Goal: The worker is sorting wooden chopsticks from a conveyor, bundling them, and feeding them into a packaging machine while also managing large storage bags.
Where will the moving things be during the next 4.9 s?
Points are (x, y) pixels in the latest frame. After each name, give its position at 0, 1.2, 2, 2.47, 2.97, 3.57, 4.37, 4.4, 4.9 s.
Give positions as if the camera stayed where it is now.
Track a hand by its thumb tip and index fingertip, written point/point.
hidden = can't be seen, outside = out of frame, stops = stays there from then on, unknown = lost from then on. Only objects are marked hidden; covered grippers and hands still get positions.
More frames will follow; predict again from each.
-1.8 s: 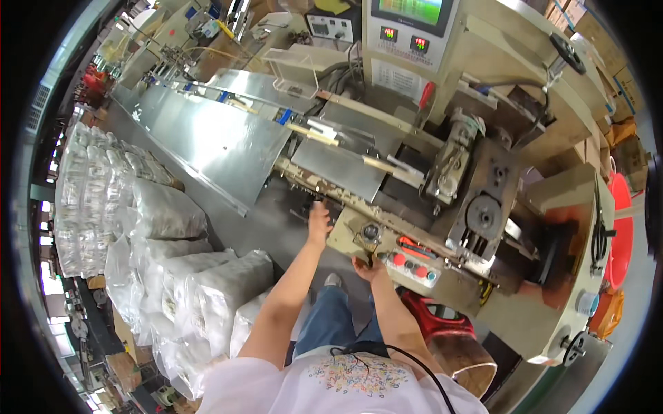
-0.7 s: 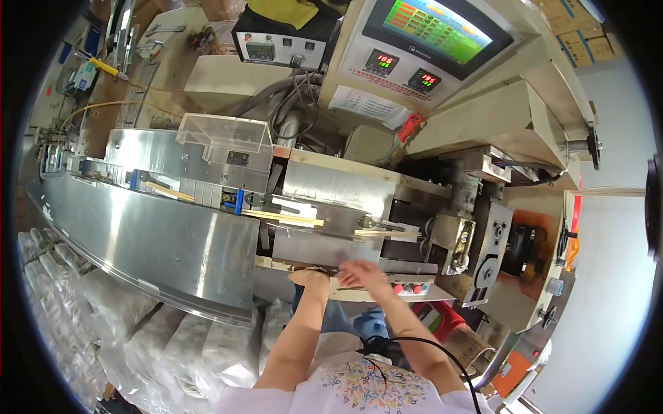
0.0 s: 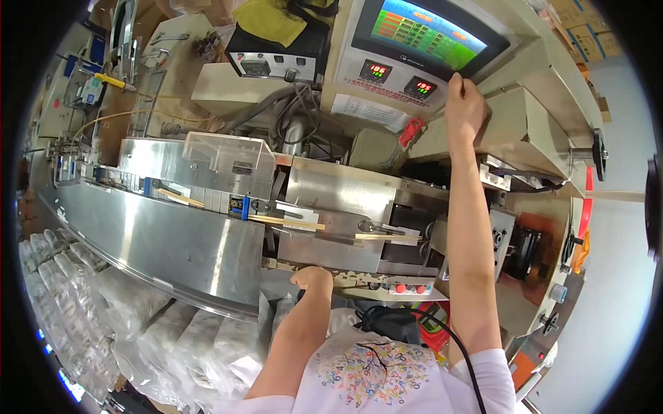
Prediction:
right hand: (456, 76)/(458, 92) (456, 78)/(451, 98) (453, 79)/(447, 99) (454, 75)/(447, 95) (445, 35)/(444, 48) (431, 46)/(431, 62) (422, 51)/(423, 67) (422, 50)/(423, 66) (414, 41)/(416, 58)

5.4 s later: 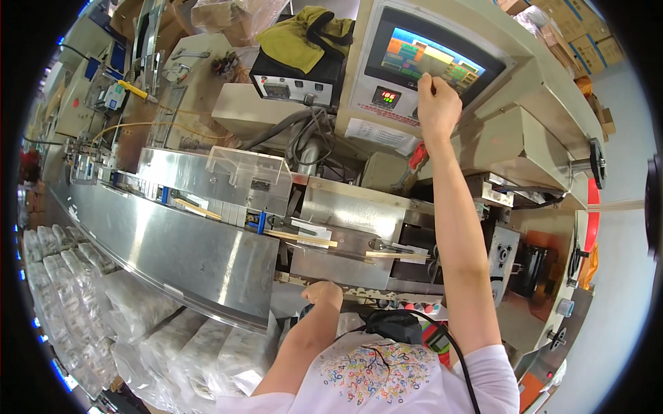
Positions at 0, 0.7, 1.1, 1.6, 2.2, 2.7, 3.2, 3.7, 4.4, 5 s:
left hand: (322, 294)/(321, 295) (321, 293)/(319, 293) (320, 291)/(317, 290) (319, 291)/(314, 291) (321, 290)/(314, 290) (333, 286)/(326, 281) (324, 276)/(326, 276) (319, 263)/(327, 261) (159, 211)/(160, 210) (144, 185)/(146, 184)
right hand: (427, 76)/(430, 91) (447, 95)/(446, 112) (452, 90)/(450, 110) (451, 84)/(449, 102) (443, 65)/(444, 77) (372, 198)/(378, 208) (384, 273)/(386, 286) (365, 308)/(369, 314) (268, 260)/(275, 263) (206, 197)/(210, 197)

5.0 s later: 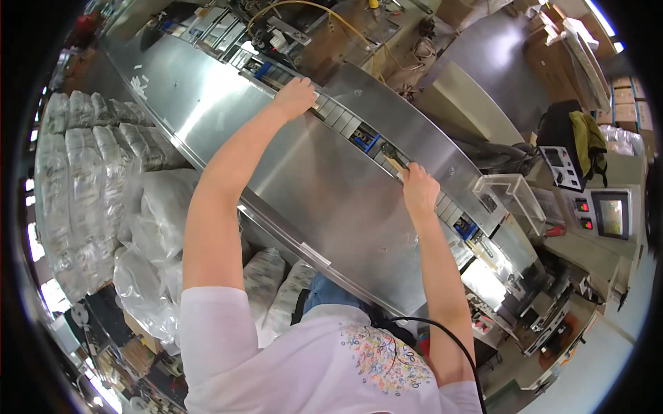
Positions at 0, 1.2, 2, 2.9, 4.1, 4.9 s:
wooden chopsticks: (481, 255) (483, 255) (439, 253) (274, 201) (290, 214) (312, 220)
pair of wooden chopsticks: hidden (508, 284) (520, 281) (381, 265) stops
pair of wooden chopsticks: (400, 170) (400, 170) (400, 170) (413, 173) (374, 251) hidden
black plastic spoon: hidden (513, 278) (523, 279) (331, 239) (304, 212) (268, 176)
left hand: (304, 102)/(304, 101) (477, 249)/(482, 244) (442, 263)/(444, 259) (281, 210)/(282, 207) (300, 219)/(303, 213) (315, 230)/(319, 226)
right hand: (408, 170)/(412, 172) (509, 281)/(510, 281) (514, 278)/(516, 275) (432, 186)/(439, 184) (381, 254)/(390, 250) (320, 103)/(327, 101)

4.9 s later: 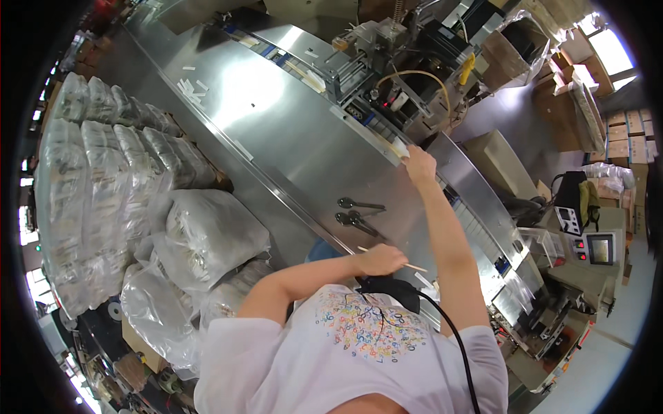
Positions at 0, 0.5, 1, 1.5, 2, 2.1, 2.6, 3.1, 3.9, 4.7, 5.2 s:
wooden chopsticks: (393, 260) (388, 256) (403, 269) (421, 277) (433, 267) (420, 254) (325, 205) (337, 216) (345, 227) (454, 332) (479, 391)
pair of wooden chopsticks: (395, 149) (423, 181) (455, 246) (436, 307) (450, 277) (433, 266) hidden hidden hidden hidden hidden
black plastic spoon: (359, 204) (359, 204) (359, 204) (359, 204) (359, 204) (359, 204) (359, 204) (363, 220) (380, 223) (451, 344) (479, 397)
white folded napkin: (402, 148) (428, 199) (417, 240) (417, 240) (417, 240) (417, 240) (421, 279) (418, 284) (387, 277) (455, 366) (455, 405)
left hand: (397, 268)/(399, 265) (394, 265)/(393, 262) (408, 282)/(410, 278) (426, 281)/(418, 281) (441, 273)/(440, 273) (428, 253)/(429, 251) (340, 202)/(336, 204) (351, 227)/(359, 208) (359, 233)/(361, 224) (459, 342)/(454, 339) (479, 398)/(475, 396)
right hand: (405, 158)/(409, 156) (428, 206)/(431, 206) (451, 271)/(452, 268) (442, 312)/(450, 305) (431, 294)/(428, 293) (420, 281)/(417, 277) (423, 281)/(427, 265) (411, 279)/(422, 265) (379, 285)/(392, 275) (458, 366)/(452, 362) (455, 406)/(452, 403)

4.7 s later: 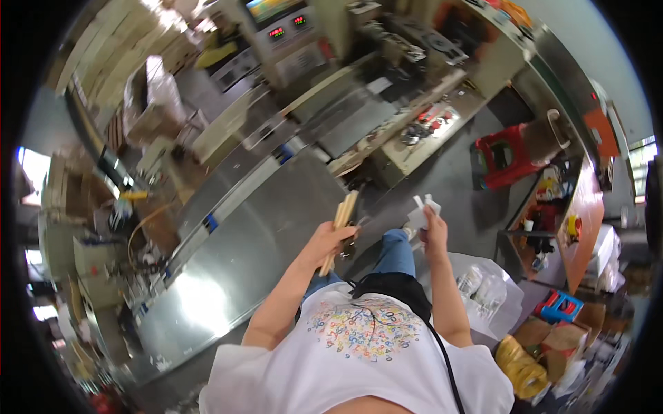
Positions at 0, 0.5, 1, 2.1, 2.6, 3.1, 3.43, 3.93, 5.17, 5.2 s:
wooden chopsticks: (339, 232) (501, 158) (535, 110) (519, 30) outside outside hidden hidden hidden hidden
black plastic spoon: (349, 240) (515, 158) (545, 110) (525, 27) hidden hidden hidden hidden hidden hidden
white folded napkin: (423, 214) (522, 192) (557, 151) (526, 25) (525, 13) hidden hidden hidden hidden hidden
left hand: (350, 228)/(352, 231) (512, 160)/(508, 165) (543, 112)/(541, 117) (523, 30)/(521, 32) outside outside outside (514, 46)/(515, 51) (434, 112)/(423, 109) (424, 106)/(413, 102)
right hand: (426, 208)/(421, 214) (526, 189)/(519, 194) (558, 152)/(555, 156) (528, 24)/(527, 29) (526, 9)/(525, 17) (518, 17)/(519, 17) outside (496, 18)/(496, 20) (479, 116)/(479, 121) (479, 115)/(478, 121)

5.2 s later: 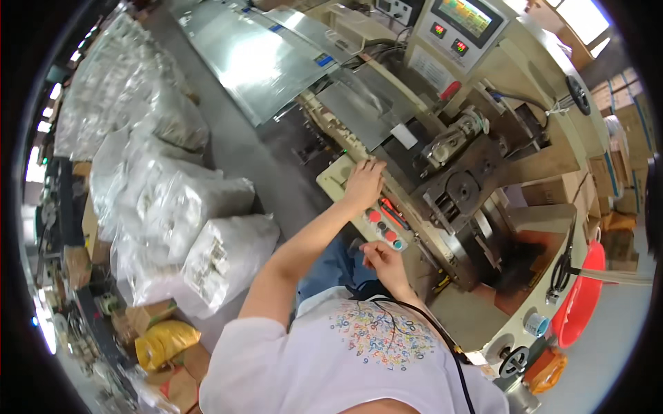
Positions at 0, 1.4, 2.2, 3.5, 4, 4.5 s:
clear wrapped cutlery packet: hidden (451, 245) (467, 277) (447, 261) (416, 268) (400, 262)
pair of wooden chopsticks: hidden hidden hidden (490, 277) (495, 288) (457, 266)
left hand: (383, 183)/(385, 168) (344, 183)/(359, 179) (415, 238)/(409, 244) (437, 266)/(437, 260) (399, 271)/(402, 262) (386, 269)/(384, 263)
right hand: (369, 247)/(364, 248) (454, 246)/(461, 244) (420, 269)/(424, 269) (467, 266)/(449, 268) (486, 279)/(481, 283) (431, 282)/(425, 283)

